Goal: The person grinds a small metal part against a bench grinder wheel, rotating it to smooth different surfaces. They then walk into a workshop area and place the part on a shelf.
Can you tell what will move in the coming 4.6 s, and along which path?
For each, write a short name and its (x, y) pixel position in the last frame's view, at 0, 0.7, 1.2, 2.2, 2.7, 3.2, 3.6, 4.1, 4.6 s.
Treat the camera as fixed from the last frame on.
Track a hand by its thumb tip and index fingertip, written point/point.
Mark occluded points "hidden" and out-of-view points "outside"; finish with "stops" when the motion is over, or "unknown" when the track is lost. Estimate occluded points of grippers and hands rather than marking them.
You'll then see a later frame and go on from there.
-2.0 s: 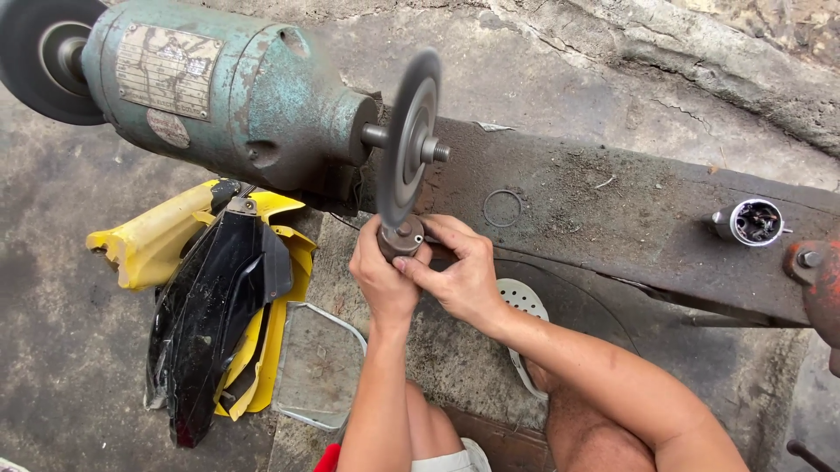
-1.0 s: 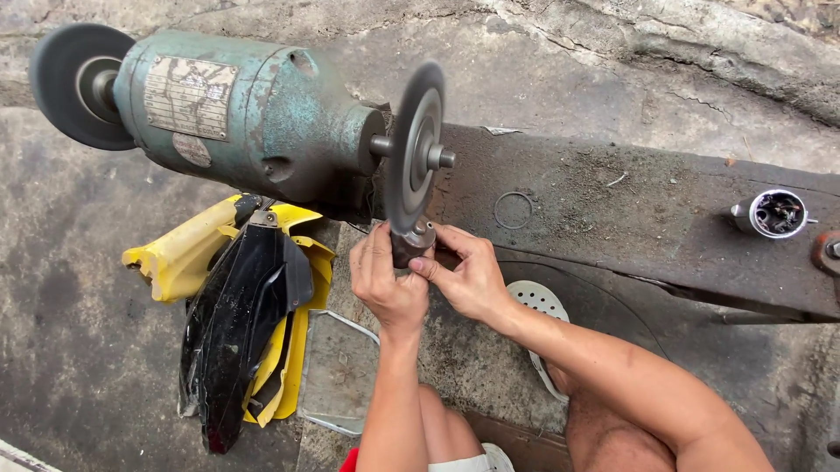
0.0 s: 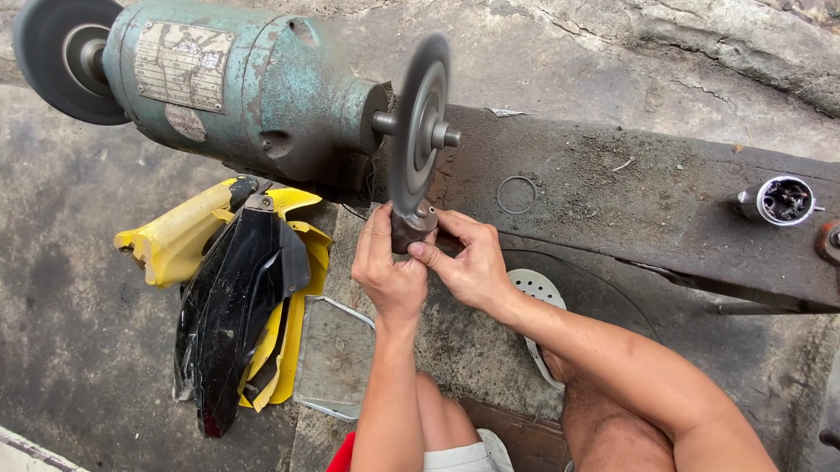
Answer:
left hand: (433, 222)/(394, 207) (431, 239)/(395, 209) (416, 238)/(394, 206) (418, 243)/(395, 218) (424, 228)/(386, 214) (431, 223)/(394, 206) (427, 228)/(387, 211) (435, 236)/(407, 207) (419, 231)/(402, 218)
right hand: (411, 245)/(417, 213) (410, 257)/(428, 227) (409, 247)/(432, 225) (411, 266)/(419, 216) (399, 251)/(409, 214) (405, 244)/(419, 208) (400, 249)/(412, 216) (415, 253)/(433, 218) (413, 254)/(423, 211)

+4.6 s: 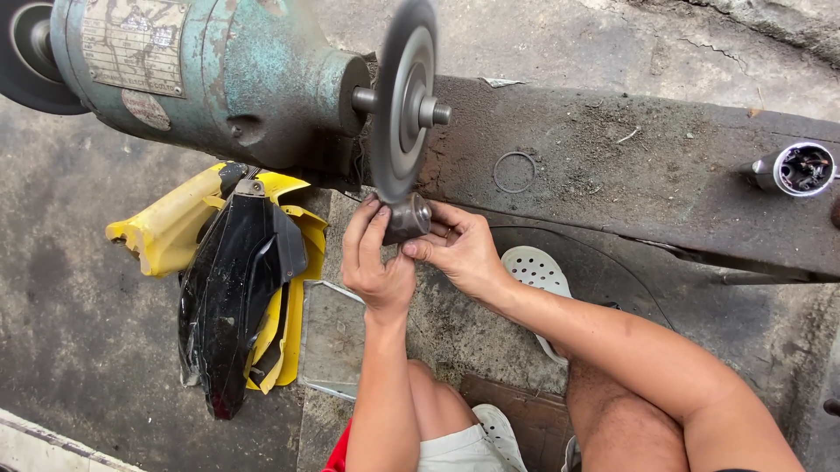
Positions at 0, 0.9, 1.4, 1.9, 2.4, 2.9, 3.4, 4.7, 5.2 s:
dark cylindrical metal motor housing: (406, 219) (401, 218) (388, 218) (409, 213) (400, 223) (406, 219) (411, 210) (410, 210) (397, 216)
left hand: (408, 221)/(388, 209) (413, 226)/(384, 220) (401, 214)/(368, 212) (419, 218)/(388, 213) (420, 249)/(378, 216) (405, 239)/(381, 197) (411, 228)/(387, 182) (409, 227)/(386, 191) (415, 222)/(370, 207)
right hand: (403, 245)/(412, 199) (407, 229)/(395, 202) (397, 216)/(385, 194) (411, 221)/(405, 198) (403, 257)/(419, 210) (399, 242)/(416, 213) (404, 229)/(420, 205) (405, 228)/(424, 203) (405, 231)/(412, 197)

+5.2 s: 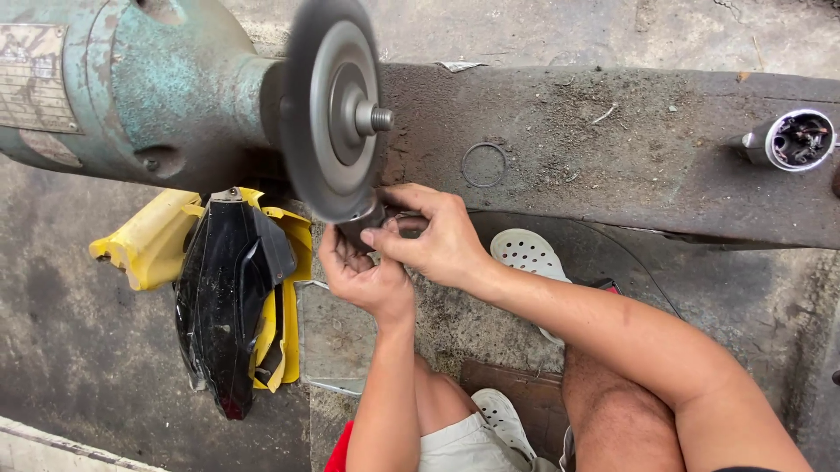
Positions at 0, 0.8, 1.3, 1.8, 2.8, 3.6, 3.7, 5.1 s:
left hand: (385, 223)/(335, 212) (385, 223)/(329, 224) (391, 227)/(334, 219) (371, 245)/(347, 206) (377, 234)/(344, 196) (354, 244)/(353, 206) (352, 245)/(354, 204) (389, 229)/(349, 194)
right hand: (369, 237)/(375, 199) (369, 227)/(362, 203) (363, 235)/(364, 204) (374, 241)/(377, 204) (386, 227)/(380, 200) (375, 244)/(389, 206) (372, 247)/(390, 208) (401, 201)/(381, 191)

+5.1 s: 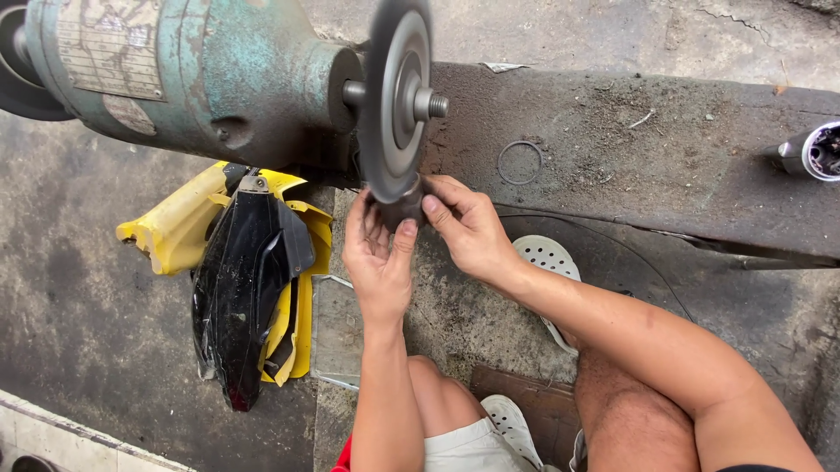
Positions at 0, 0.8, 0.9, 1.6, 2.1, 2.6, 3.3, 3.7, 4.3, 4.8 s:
dark cylindrical metal motor housing: (400, 205) (388, 214) (390, 223) (402, 207) (383, 209) (380, 204) (402, 226) (406, 221) (415, 208) (411, 204)
left hand: (417, 223)/(381, 187) (408, 240)/(363, 200) (421, 244)/(373, 202) (424, 208)/(375, 204) (416, 202)/(354, 207) (413, 194)/(351, 201) (427, 234)/(377, 210) (400, 242)/(383, 198) (398, 224)/(393, 190) (403, 218)/(382, 190)
right hand: (430, 197)/(411, 187) (413, 207)/(404, 197) (416, 207)/(407, 198) (412, 230)/(415, 192) (405, 218)/(403, 188) (404, 213)/(401, 186) (418, 238)/(427, 199) (411, 250)/(421, 198) (413, 237)/(437, 194) (414, 237)/(428, 194)

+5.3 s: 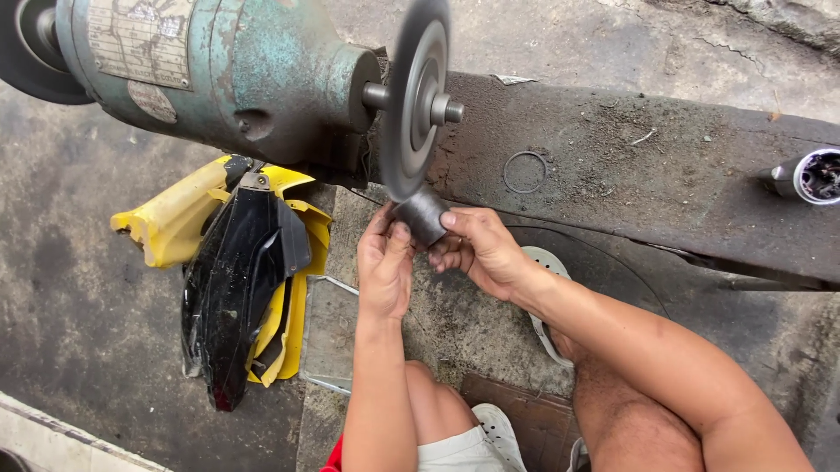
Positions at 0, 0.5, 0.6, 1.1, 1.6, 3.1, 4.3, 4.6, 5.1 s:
dark cylindrical metal motor housing: (421, 215) (413, 237) (410, 234) (371, 254) (327, 232) outside hidden hidden outside
silver motor end cap with brushes: (812, 177) (812, 177) (812, 177) (812, 177) (812, 177) outside hidden hidden outside
thin dark O-ring: (525, 172) (525, 172) (525, 172) (522, 180) (519, 189) hidden hidden hidden hidden
left hand: (400, 224)/(404, 199) (412, 261)/(390, 220) (393, 248)/(386, 216) (336, 227)/(352, 224) (318, 203)/(245, 184) (333, 445)/(337, 434) unknown
right hand: (444, 218)/(429, 228) (462, 244)/(472, 205) (532, 208)/(545, 172) (531, 209)/(523, 162) (534, 181)/(540, 170) outside unknown

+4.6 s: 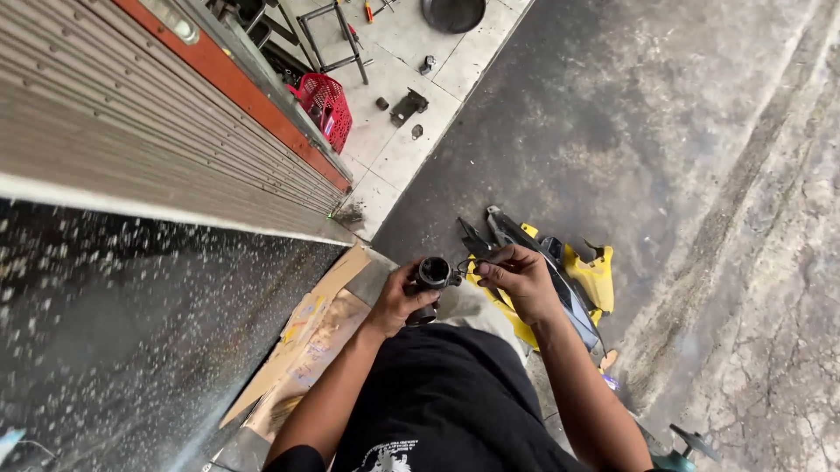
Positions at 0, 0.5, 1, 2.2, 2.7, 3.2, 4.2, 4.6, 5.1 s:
dark cylindrical metal motor housing: (420, 308) (425, 149) (430, 8) outside outside outside (384, 3) stops
silver motor end cap with brushes: (433, 274) (439, 121) outside outside outside outside outside outside outside
left hand: (440, 291)/(437, 262) (448, 135)/(436, 112) outside outside outside outside outside outside outside
right hand: (482, 268)/(489, 265) (451, 110)/(456, 107) outside outside outside outside outside outside outside

